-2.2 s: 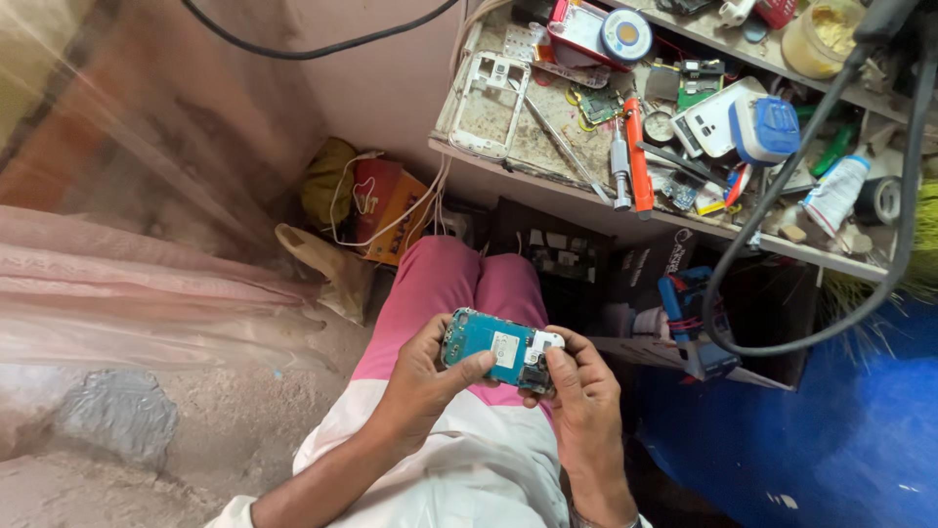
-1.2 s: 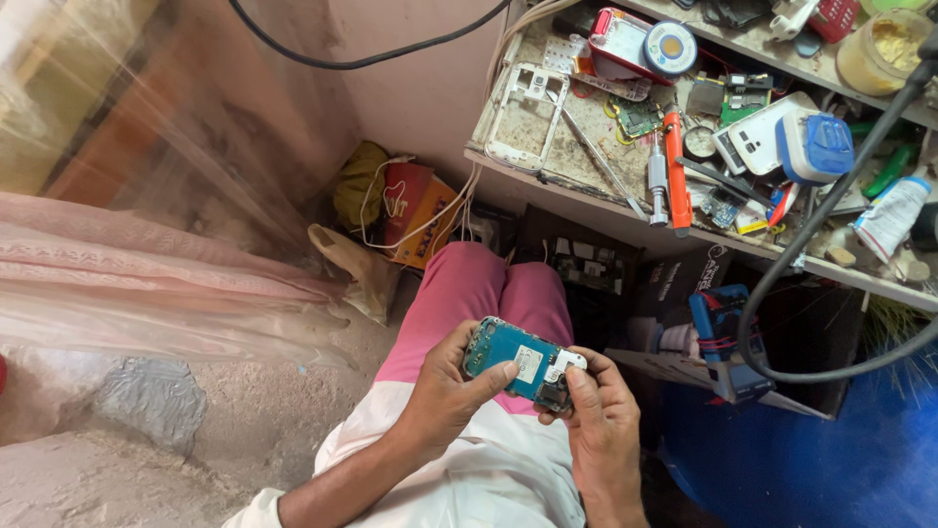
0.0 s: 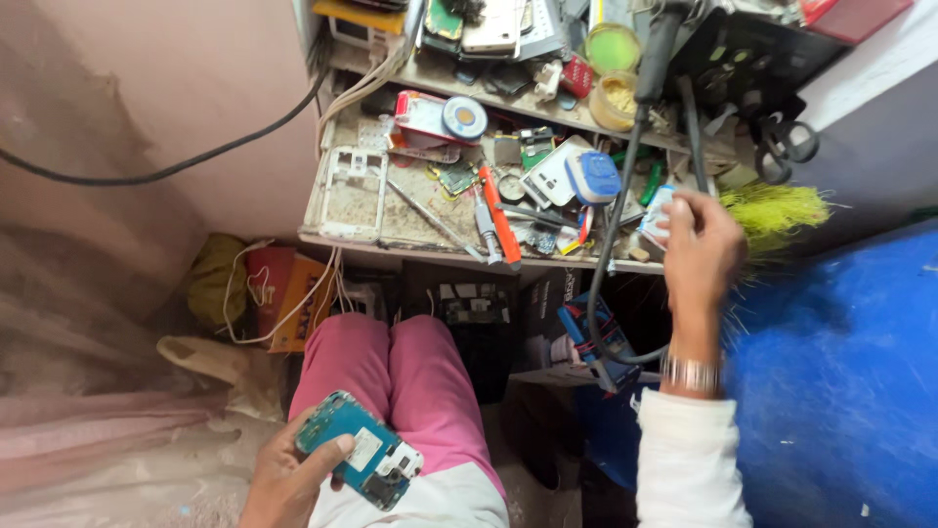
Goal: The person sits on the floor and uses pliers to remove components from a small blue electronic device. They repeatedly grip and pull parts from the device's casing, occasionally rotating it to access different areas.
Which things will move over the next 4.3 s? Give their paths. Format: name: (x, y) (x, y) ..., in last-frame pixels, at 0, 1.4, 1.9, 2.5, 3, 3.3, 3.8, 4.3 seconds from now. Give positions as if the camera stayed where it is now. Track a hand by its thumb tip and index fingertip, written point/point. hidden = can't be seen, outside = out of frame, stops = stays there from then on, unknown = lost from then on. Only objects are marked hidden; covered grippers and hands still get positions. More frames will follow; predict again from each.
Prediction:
blue phone circuit board assembly: (359, 449) (369, 446) (365, 444) (379, 406) (399, 419) (402, 443) (407, 442) (407, 454)
green-handled cutting pliers: (643, 176) hidden (669, 175) (732, 169) (522, 439) (544, 449) (467, 496) (466, 500)
left hand: (346, 442)/(349, 410) (364, 420)/(378, 418) (359, 418)/(374, 418) (378, 376)/(394, 376) (401, 389)/(419, 383) (410, 412)/(424, 410) (418, 415)/(429, 411) (420, 428)/(431, 419)
right hand: (675, 201)/(669, 194) (667, 176)/(714, 178) (700, 162)/(706, 170) (759, 194)/(758, 170) (529, 443)/(522, 450) (557, 430)/(530, 437) (468, 485)/(444, 470) (475, 485)/(439, 467)

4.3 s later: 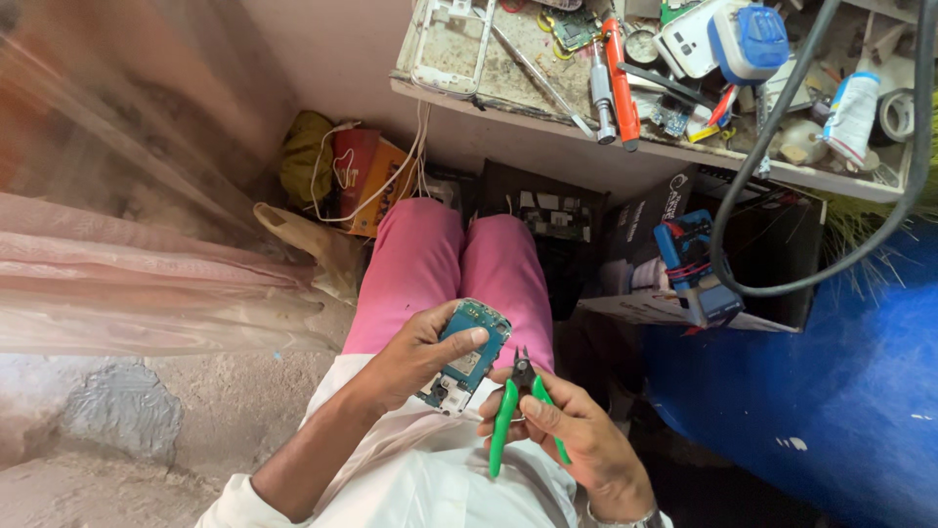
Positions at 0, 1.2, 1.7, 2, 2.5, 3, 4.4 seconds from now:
blue phone circuit board assembly: (463, 356) (436, 369) (393, 365) (396, 358) (399, 346) stops
green-handled cutting pliers: (525, 408) (475, 379) (429, 377) (426, 370) (427, 358) stops
left hand: (481, 333)/(491, 328) (438, 333)/(467, 334) (393, 341)/(419, 336) (399, 340)/(427, 329) (405, 328)/(431, 321) (407, 331)/(432, 324) (398, 330)/(420, 328)
right hand: (530, 398)/(494, 375) (590, 311)/(587, 323) (772, 70)/(777, 71) (751, 58)/(764, 101) (750, 70)/(765, 103) (735, 81)/(767, 85) (822, 124)/(836, 99)

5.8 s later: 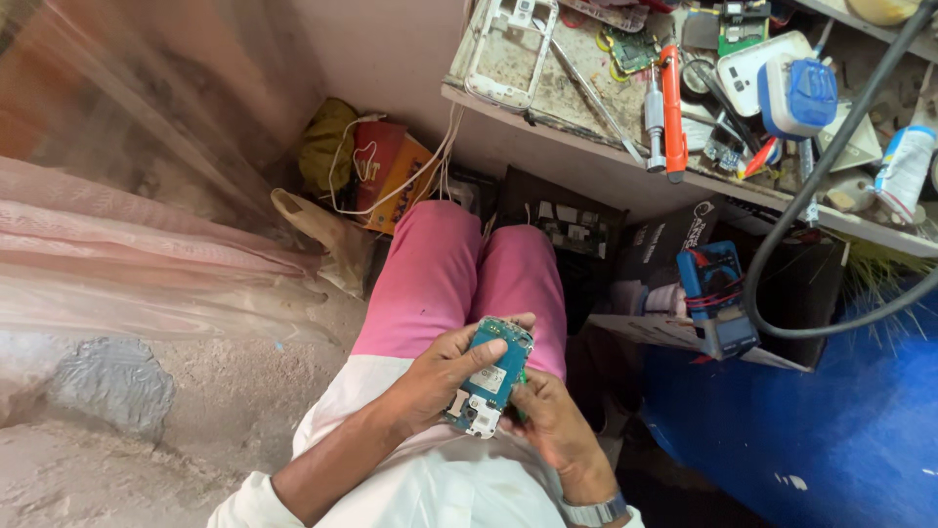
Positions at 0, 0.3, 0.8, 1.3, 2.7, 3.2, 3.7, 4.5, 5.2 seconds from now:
blue phone circuit board assembly: (490, 377) (464, 358) (460, 363) (460, 363) (434, 384) (446, 371) (449, 372) (438, 380) (430, 368)
green-handled cutting pliers: (519, 393) (548, 378) (526, 398) (521, 400) (537, 421) (508, 407) (507, 408) (511, 419) (533, 429)
left hand: (502, 342)/(529, 320) (474, 323)/(499, 309) (474, 335)/(494, 338) (477, 339)/(490, 343) (471, 382)/(473, 386) (464, 345)/(472, 350) (468, 346)/(478, 353) (467, 364)/(474, 367) (460, 354)/(466, 359)
right hand: (510, 381)/(488, 376) (558, 389)/(533, 360) (543, 398)/(501, 379) (539, 394)/(498, 382) (535, 412)/(531, 447) (524, 396)/(488, 404) (522, 393)/(484, 406) (524, 395)/(489, 432) (541, 404)/(515, 440)

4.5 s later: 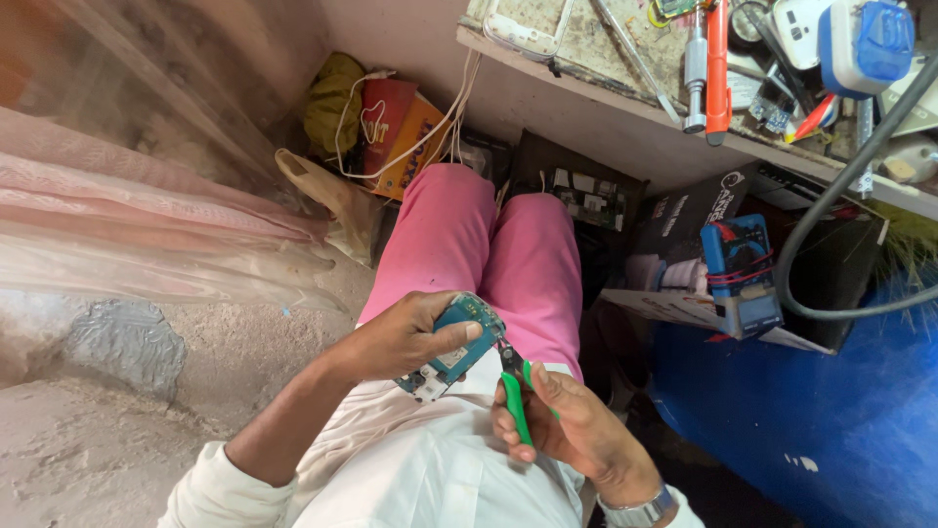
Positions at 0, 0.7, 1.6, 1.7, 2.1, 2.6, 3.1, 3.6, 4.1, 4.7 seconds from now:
blue phone circuit board assembly: (448, 346) (440, 333) (462, 334) (462, 334) (427, 380) (455, 337) (460, 339) (439, 368) (461, 342) (461, 342)
green-handled cutting pliers: (522, 389) (545, 400) (516, 371) (519, 373) (545, 413) (515, 378) (516, 372) (557, 399) (522, 383) (515, 377)
left hand: (479, 330)/(486, 335) (472, 320)/(478, 326) (485, 309)/(489, 306) (486, 312)/(488, 310) (467, 383)/(460, 375) (472, 310)/(476, 307) (479, 314)/(480, 314) (480, 369)/(481, 367) (482, 317)/(487, 315) (482, 316)/(481, 315)
right hand: (537, 365)/(499, 401) (555, 376)/(526, 410) (538, 349)/(494, 363) (535, 352)/(499, 371) (526, 401)/(547, 427) (537, 361)/(498, 377) (532, 352)/(493, 366) (545, 384)/(550, 415) (543, 369)/(504, 384) (535, 360)/(495, 375)

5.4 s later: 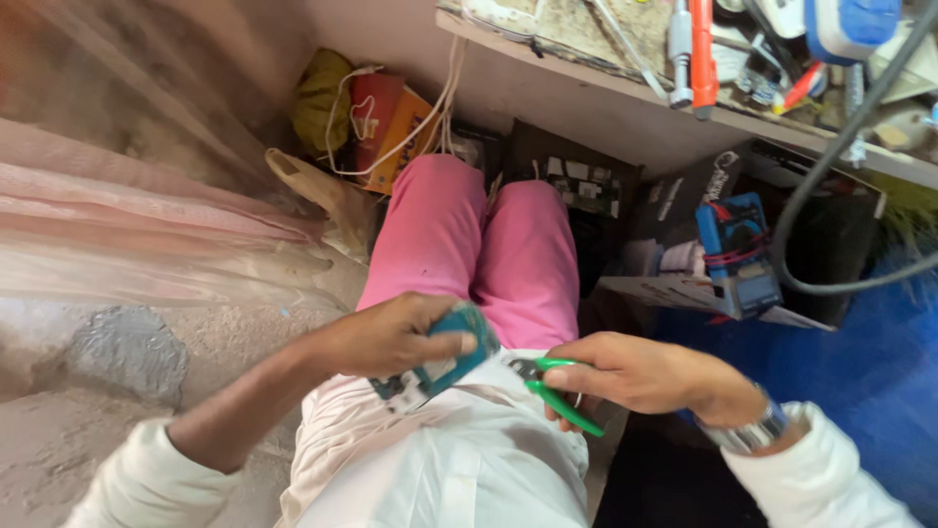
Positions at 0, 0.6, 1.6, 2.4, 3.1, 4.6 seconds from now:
blue phone circuit board assembly: (435, 356) (459, 341) (458, 339) (446, 345) (455, 342) (464, 323)
green-handled cutting pliers: (551, 386) (517, 372) (522, 368) (535, 386) (508, 370) (521, 350)
left hand: (474, 346)/(480, 345) (472, 315)/(475, 310) (474, 317)/(472, 312) (465, 321)/(460, 318) (469, 318)/(468, 313) (480, 301)/(479, 295)
right hand: (550, 378)/(546, 407) (538, 353)/(498, 372) (531, 350)/(505, 374) (548, 373)/(518, 396) (528, 355)/(487, 363) (539, 338)/(503, 350)

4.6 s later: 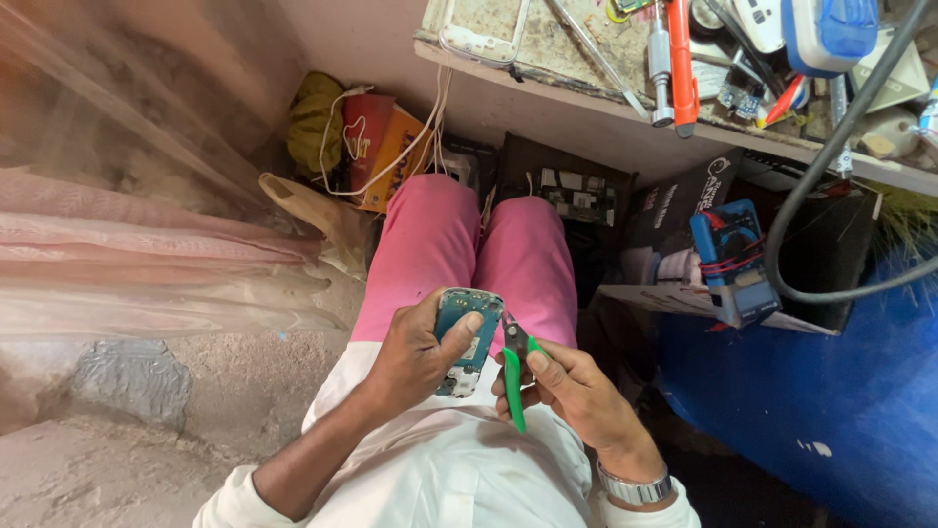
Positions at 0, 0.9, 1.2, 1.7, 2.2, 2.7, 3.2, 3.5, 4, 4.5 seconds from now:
blue phone circuit board assembly: (462, 342) (415, 336) (433, 334) (389, 337) (392, 331) (356, 336) (365, 336) (406, 318) (445, 321) (460, 323)
green-handled cutting pliers: (519, 368) (590, 381) (605, 302) (619, 279) (628, 323) (613, 315) (597, 306) (587, 300) (555, 368) (523, 382)
left hand: (477, 320)/(476, 313) (456, 321)/(462, 330) (456, 306)/(467, 311) (398, 304)/(409, 305) (401, 296)/(413, 299) (361, 302)/(372, 301) (370, 302)/(381, 299) (403, 287)/(420, 280) (463, 322)/(470, 285) (491, 339)/(485, 301)
right hand: (537, 357)/(501, 368) (581, 378)/(586, 398) (596, 302)/(584, 305) (606, 278)/(610, 282) (617, 326)/(626, 327) (555, 328)/(567, 336) (533, 300)/(538, 302) (582, 305)/(584, 295) (557, 369)/(538, 356) (523, 382)/(501, 374)

